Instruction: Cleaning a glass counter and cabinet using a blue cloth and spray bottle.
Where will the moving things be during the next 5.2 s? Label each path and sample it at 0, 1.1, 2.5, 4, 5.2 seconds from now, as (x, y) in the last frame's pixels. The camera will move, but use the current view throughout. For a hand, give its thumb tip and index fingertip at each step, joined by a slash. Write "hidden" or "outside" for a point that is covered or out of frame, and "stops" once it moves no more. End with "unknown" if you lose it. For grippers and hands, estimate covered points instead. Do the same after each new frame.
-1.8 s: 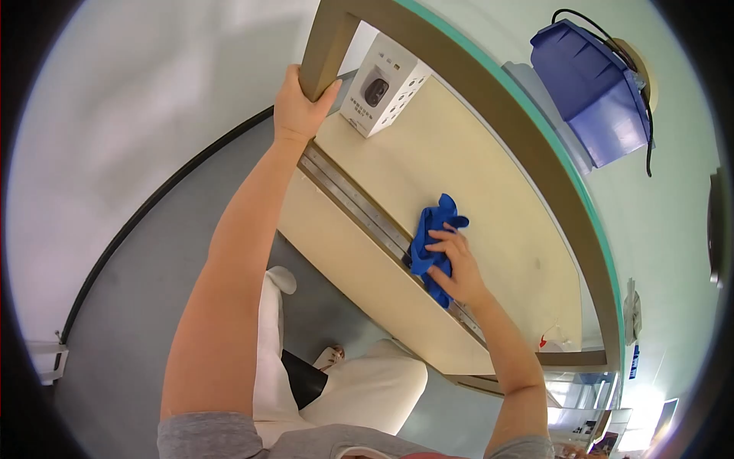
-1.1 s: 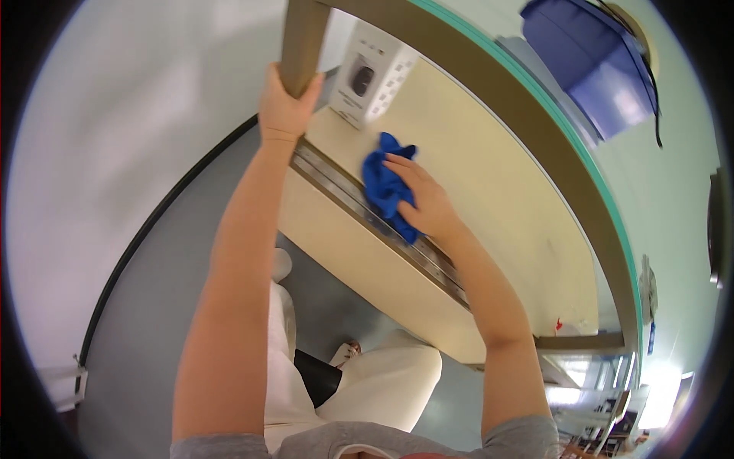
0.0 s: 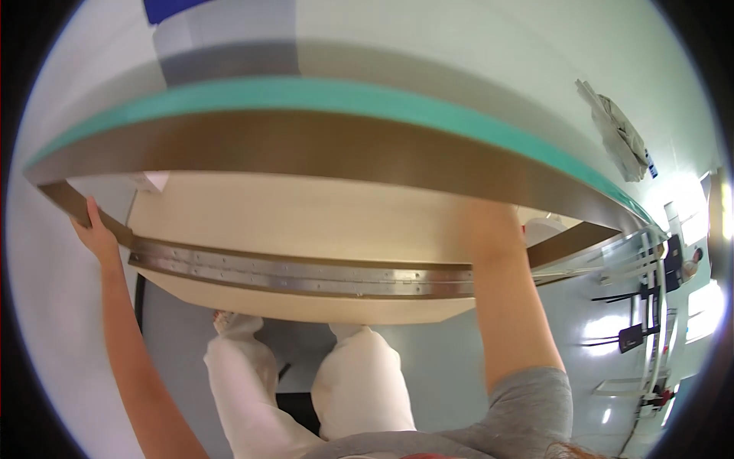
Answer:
blue cloth: hidden (270, 171) (473, 190) (476, 191) (369, 171)
left hand: (88, 199)/(87, 201) (106, 186)/(94, 190) (371, 102)/(333, 23) (381, 66)/(342, 11) outside/(301, 30)
right hand: (456, 131)/(472, 121) (273, 199)/(265, 165) (455, 200)/(474, 183) (452, 201)/(476, 183) (342, 192)/(361, 173)

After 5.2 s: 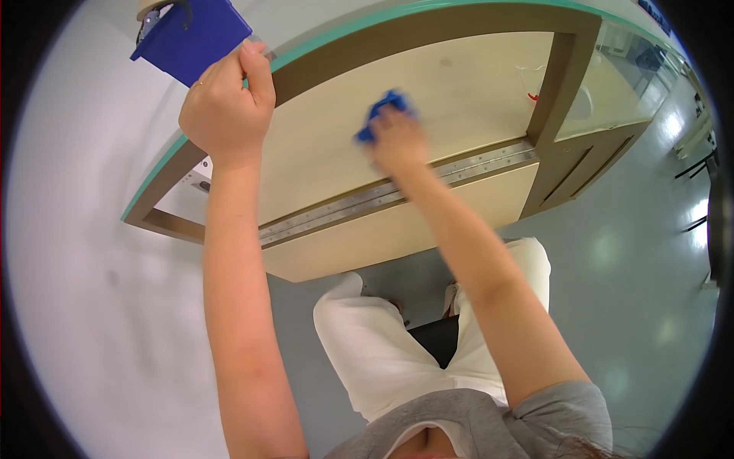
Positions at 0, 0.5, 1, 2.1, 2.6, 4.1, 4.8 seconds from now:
blue cloth: (385, 117) (458, 86) (315, 159) (281, 170) (465, 72) (385, 106) (385, 106)
left hand: (244, 47)/(256, 59) (238, 53)/(250, 61) (231, 57)/(247, 56) (235, 61)/(252, 54) (243, 58)/(254, 58) (253, 50)/(257, 58) (250, 53)/(254, 65)
right hand: (373, 141)/(381, 122) (442, 93)/(449, 76) (318, 186)/(311, 170) (285, 184)/(279, 176) (447, 84)/(449, 73) (452, 32)/(462, 16) (515, 77)/(521, 65)

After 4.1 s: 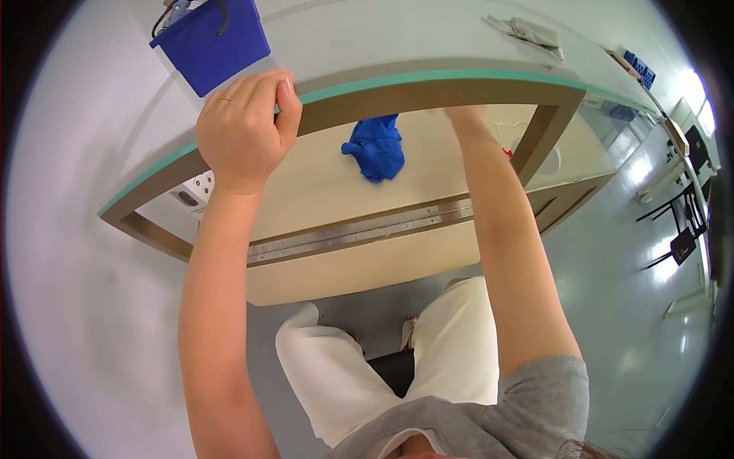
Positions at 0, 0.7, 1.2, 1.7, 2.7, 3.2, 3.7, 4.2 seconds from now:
white gooseneck lamp with red tape: (547, 161) (541, 160) (466, 189) (637, 321) (432, 9) stops
left hand: (286, 77)/(286, 85) (283, 80)/(282, 91) (295, 80)/(294, 89) (304, 81)/(300, 91) (317, 82)/(310, 91) (309, 79)/(304, 87) (308, 77)/(300, 89) (298, 76)/(297, 83)
right hand: (445, 85)/(457, 70) (493, 133)/(500, 122) (450, 165)/(451, 164) (660, 286)/(630, 260) (400, 8)/(403, 10) (395, 45)/(383, 1) (401, 211)/(382, 200) (353, 155)/(358, 131)

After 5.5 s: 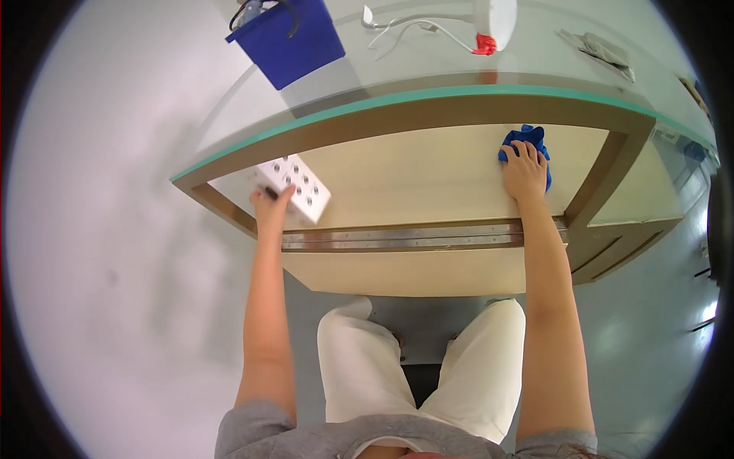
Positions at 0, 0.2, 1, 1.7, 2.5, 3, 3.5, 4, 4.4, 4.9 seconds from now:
blue cloth: (525, 153) (524, 152) (526, 152) (523, 150) (348, 194) (584, 157) (471, 156) (346, 168) (361, 103) (305, 129)
white product box: (291, 188) (280, 254) (179, 78) (208, 80) stops
left hand: (293, 188)/(260, 191) (284, 273)/(259, 251) (187, 76)/(167, 90) (234, 117)/(246, 102) (231, 123)/(252, 112) (230, 125)/(251, 114) (224, 132)/(246, 118) (233, 125)/(253, 115) (251, 131)/(255, 129) (256, 129)/(265, 120)
right hand: (511, 164)/(507, 149) (509, 163)/(505, 147) (507, 162)/(505, 149) (501, 157)/(505, 137) (330, 212)/(330, 203) (563, 140)/(590, 139) (347, 160)/(352, 147) (344, 179)/(340, 158) (345, 131)/(349, 113) (337, 139)/(340, 123)

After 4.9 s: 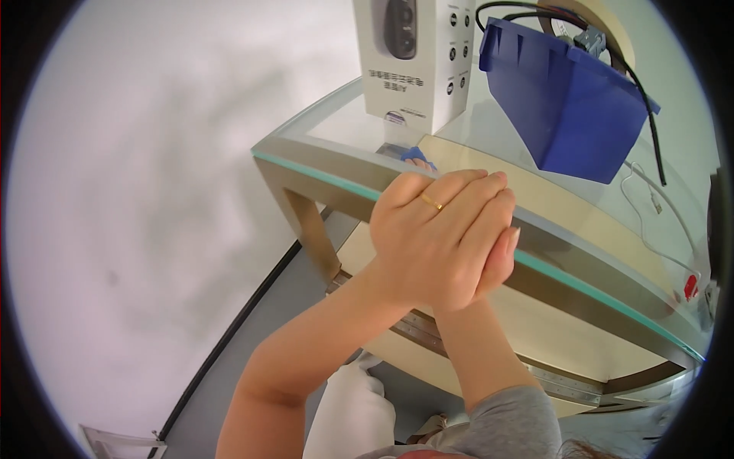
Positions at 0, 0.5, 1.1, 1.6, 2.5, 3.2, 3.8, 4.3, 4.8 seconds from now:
blue cloth: (415, 156) (365, 234) (583, 289) (629, 324) (630, 336) (503, 276) (617, 244) (425, 274) (590, 305)
left hand: (505, 216)/(502, 197) (501, 192)/(492, 200) (482, 166)/(484, 165) (464, 180)/(471, 184) (467, 176)/(474, 170) (457, 166)/(463, 159) (434, 184)/(447, 165) (449, 163)/(459, 149) (453, 167)/(461, 159)
right hand: (440, 187)/(449, 170) (372, 242)/(370, 218) (581, 292)/(590, 275) (620, 305)/(633, 313) (624, 317)/(639, 321) (486, 284)/(493, 261) (571, 253)/(576, 242) (410, 284)/(402, 261) (577, 306)/(589, 288)

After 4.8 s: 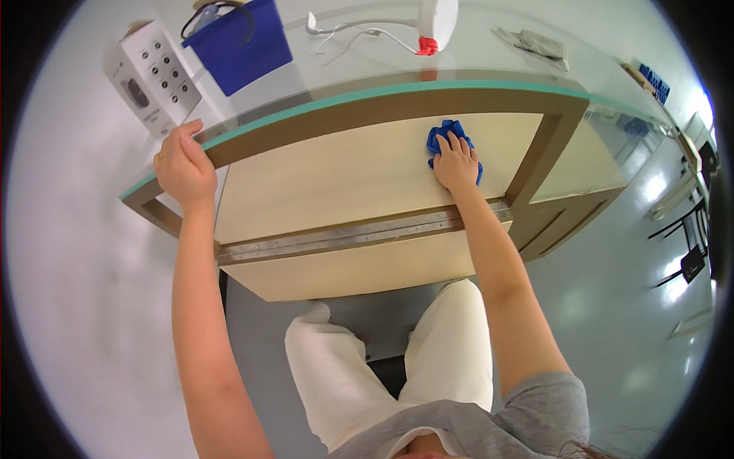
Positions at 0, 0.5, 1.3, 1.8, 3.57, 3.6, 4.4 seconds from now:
blue cloth: (452, 147) (300, 190) (296, 205) stops
white gooseneck lamp with red tape: (437, 23) (437, 23) (456, 7) (602, 159) (468, 133) (463, 133) (400, 120)
left hand: (185, 133)/(198, 125) (195, 128)/(205, 128) (208, 121)/(211, 126) (207, 121)/(209, 128) (201, 122)/(206, 125) (201, 123)/(206, 125) (195, 127)/(204, 128)
right hand: (439, 156)/(440, 135) (292, 208)/(287, 186) (380, 18)/(377, 5) (548, 95)/(551, 109) (469, 103)/(476, 94) (466, 105)/(474, 94) (424, 156)/(434, 133)

